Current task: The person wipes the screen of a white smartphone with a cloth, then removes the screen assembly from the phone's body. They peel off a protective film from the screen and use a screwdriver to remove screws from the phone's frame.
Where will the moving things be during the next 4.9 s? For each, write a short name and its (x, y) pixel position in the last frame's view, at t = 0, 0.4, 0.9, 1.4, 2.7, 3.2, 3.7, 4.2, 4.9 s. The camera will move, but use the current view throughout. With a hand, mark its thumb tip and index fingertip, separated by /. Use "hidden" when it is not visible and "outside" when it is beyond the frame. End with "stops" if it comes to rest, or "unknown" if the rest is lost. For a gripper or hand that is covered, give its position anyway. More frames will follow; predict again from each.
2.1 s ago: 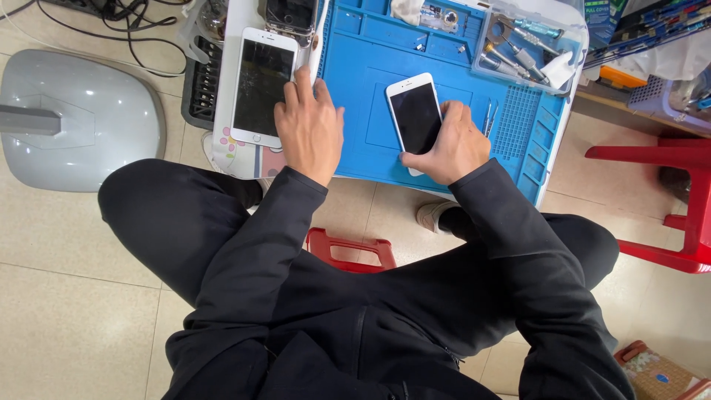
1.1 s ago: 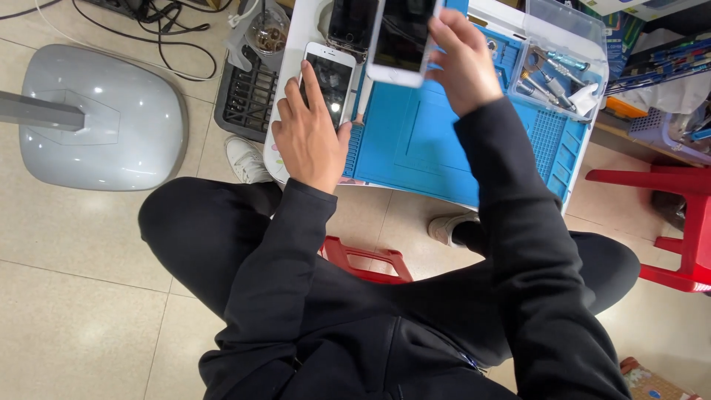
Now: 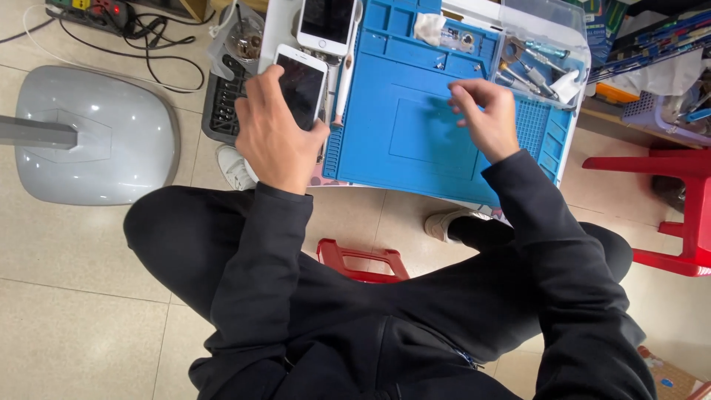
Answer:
cracked white screen assembly: (298, 91) (424, 148) (469, 155) (468, 147) hidden (299, 106) stops
open phone body: hidden (318, 106) (318, 106) (318, 106) (289, 92) (425, 135) (431, 140) stops
black phone battery: hidden (323, 102) (323, 102) (323, 102) (279, 98) (422, 130) (436, 134) (448, 135) (477, 104)
left hand: (316, 123)/(279, 76) (434, 189)/(419, 131) (464, 156)/(475, 140) (342, 113)/(292, 56) (313, 112)/(268, 79) (432, 152)/(422, 114) (414, 130)/(414, 130) (433, 127)/(442, 118) (445, 89)/(442, 87)
right hand: (455, 88)/(447, 88) (443, 165)/(432, 153) (451, 161)/(451, 157) (456, 147)/(455, 142) (298, 167)/(301, 136) (444, 138)/(431, 145) (448, 132)/(434, 138) (450, 139)/(456, 141) (462, 111)/(457, 120)

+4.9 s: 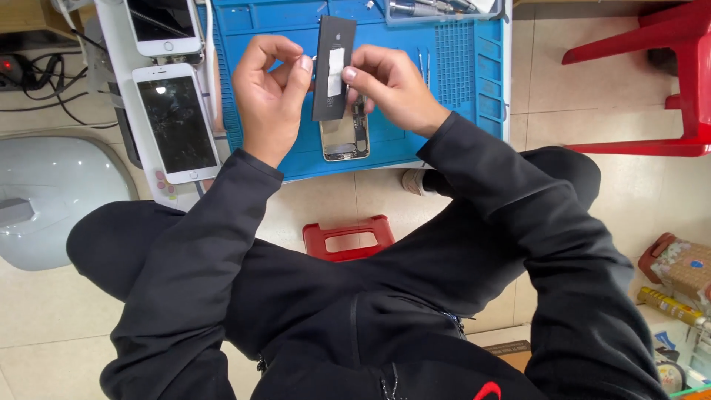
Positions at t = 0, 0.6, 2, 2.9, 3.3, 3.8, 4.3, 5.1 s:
black phone battery: (333, 69) (340, 45) (322, 56) (332, 88) stops
left hand: (303, 58)/(300, 56) (318, 59)/(326, 56) (307, 55)/(269, 21) (337, 90)/(337, 80) (340, 96)/(344, 81) (340, 104)/(342, 88) stops
right hand: (343, 73)/(346, 83) (358, 46)/(346, 43) (353, 52)/(326, 50) (349, 75)/(338, 66) (352, 82)/(336, 76) (351, 87)/(334, 85) (349, 91)/(334, 88) (351, 88)/(338, 89)

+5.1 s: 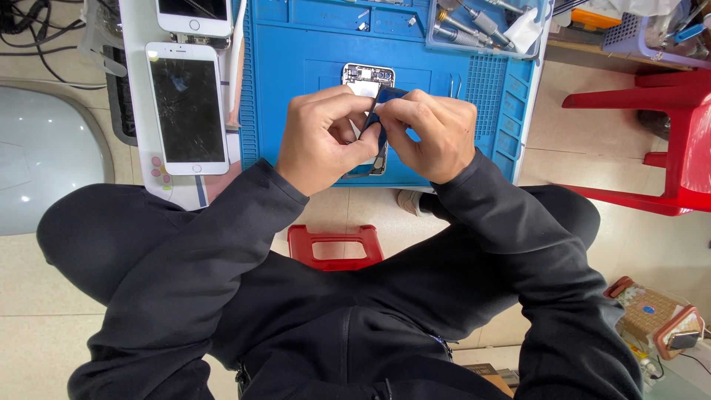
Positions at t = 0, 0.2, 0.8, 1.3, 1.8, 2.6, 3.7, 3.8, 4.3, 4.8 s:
black phone battery: (379, 117) (379, 116) (377, 111) (372, 97) (373, 98) (378, 99) (371, 98) (373, 97) (385, 113) (384, 110)
left hand: (379, 127)/(383, 110) (378, 125)/(379, 117) (374, 105)/(370, 105) (368, 92)/(368, 83) (369, 92)/(369, 83) (374, 98)/(374, 86) (370, 94)/(367, 85) (371, 94)/(369, 85) (383, 110)/(374, 107) (381, 108)/(374, 103)
right hand: (390, 110)/(378, 110) (390, 103)/(390, 78) (400, 91)/(412, 78) (389, 96)/(397, 103) (388, 101)/(396, 107) (381, 107)/(388, 104) (385, 101)/(387, 112) (379, 105)/(381, 106) (403, 88)/(409, 91) (397, 85)/(412, 56)

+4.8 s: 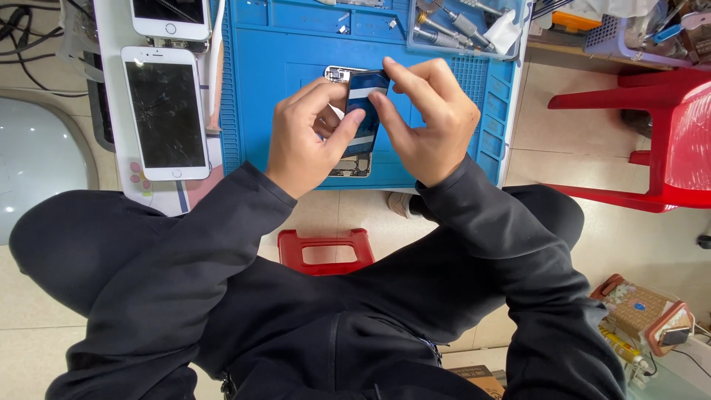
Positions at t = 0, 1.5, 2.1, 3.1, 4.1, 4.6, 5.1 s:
black phone battery: (363, 113) (363, 107) (374, 102) (372, 102) (373, 101) (370, 96) (363, 98)
left hand: (361, 112)/(354, 107) (362, 113)/(359, 99) (360, 111)/(368, 99) (358, 112)/(366, 100) (359, 114)/(367, 101) (360, 111)/(366, 98) (355, 106)/(357, 93)
right hand: (375, 88)/(388, 59) (377, 99)/(388, 105) (381, 103)/(384, 101) (379, 104)/(384, 102) (382, 108)/(384, 107) (376, 103)/(389, 105) (371, 96)/(384, 92)

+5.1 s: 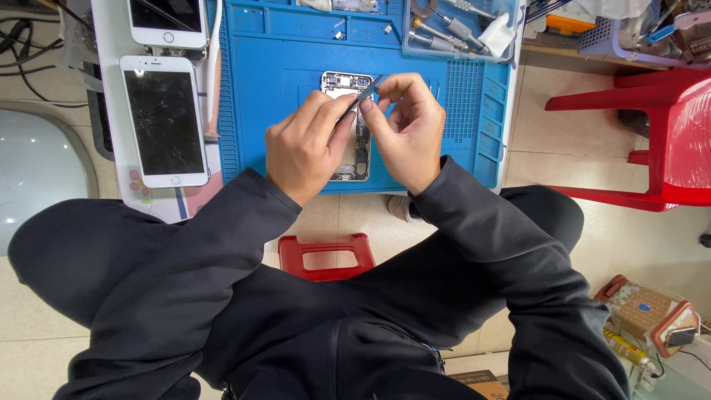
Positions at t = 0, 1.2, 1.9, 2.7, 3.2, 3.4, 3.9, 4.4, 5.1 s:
black phone battery: (359, 101) (354, 106) (363, 98) (363, 101) (364, 101) (359, 108) (364, 121) (370, 65) hidden
left hand: (351, 109)/(353, 97) (352, 111)/(356, 97) (353, 112)/(359, 100) (349, 110)/(355, 100) (355, 111)/(358, 99) (355, 115)/(354, 102) (364, 121)/(359, 109) (351, 104)/(321, 50) (341, 128)/(336, 103)
right hand: (367, 100)/(379, 96) (365, 101)/(371, 99) (368, 98)/(374, 94) (371, 102)/(378, 108) (384, 94)/(389, 99) (402, 70)/(409, 76) (391, 77)/(382, 89) (379, 81)/(390, 90) outside

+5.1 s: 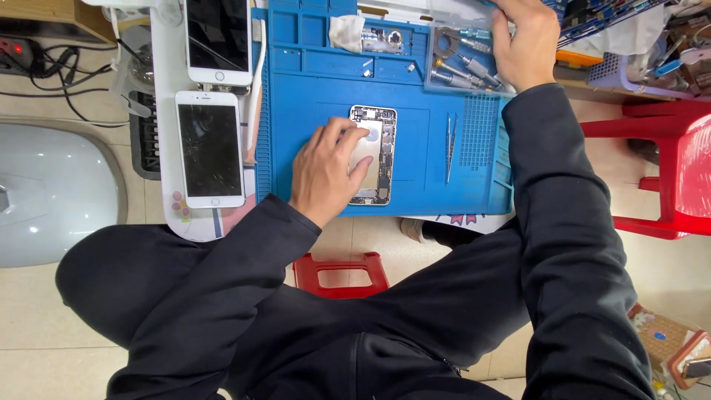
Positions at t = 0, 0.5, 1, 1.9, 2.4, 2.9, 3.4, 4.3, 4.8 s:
silver precision screwdriver: (478, 69) (478, 69) (478, 69) (492, 58) (486, 69) (437, 92) (400, 96) (402, 100) (399, 103)
left hand: (368, 158)/(365, 136) (370, 161)/(365, 128) (374, 183)/(368, 124) (388, 181)/(368, 118) (384, 179)/(364, 123) (393, 184)/(375, 125) stops
right hand: (501, 7)/(487, 1) (528, 10)/(523, 13) (485, 94)/(488, 87) (490, 58)/(507, 62) (493, 52)/(490, 62) (419, 99)/(428, 97) (385, 104)/(385, 96) (389, 107)/(391, 102) (386, 109)/(388, 104)

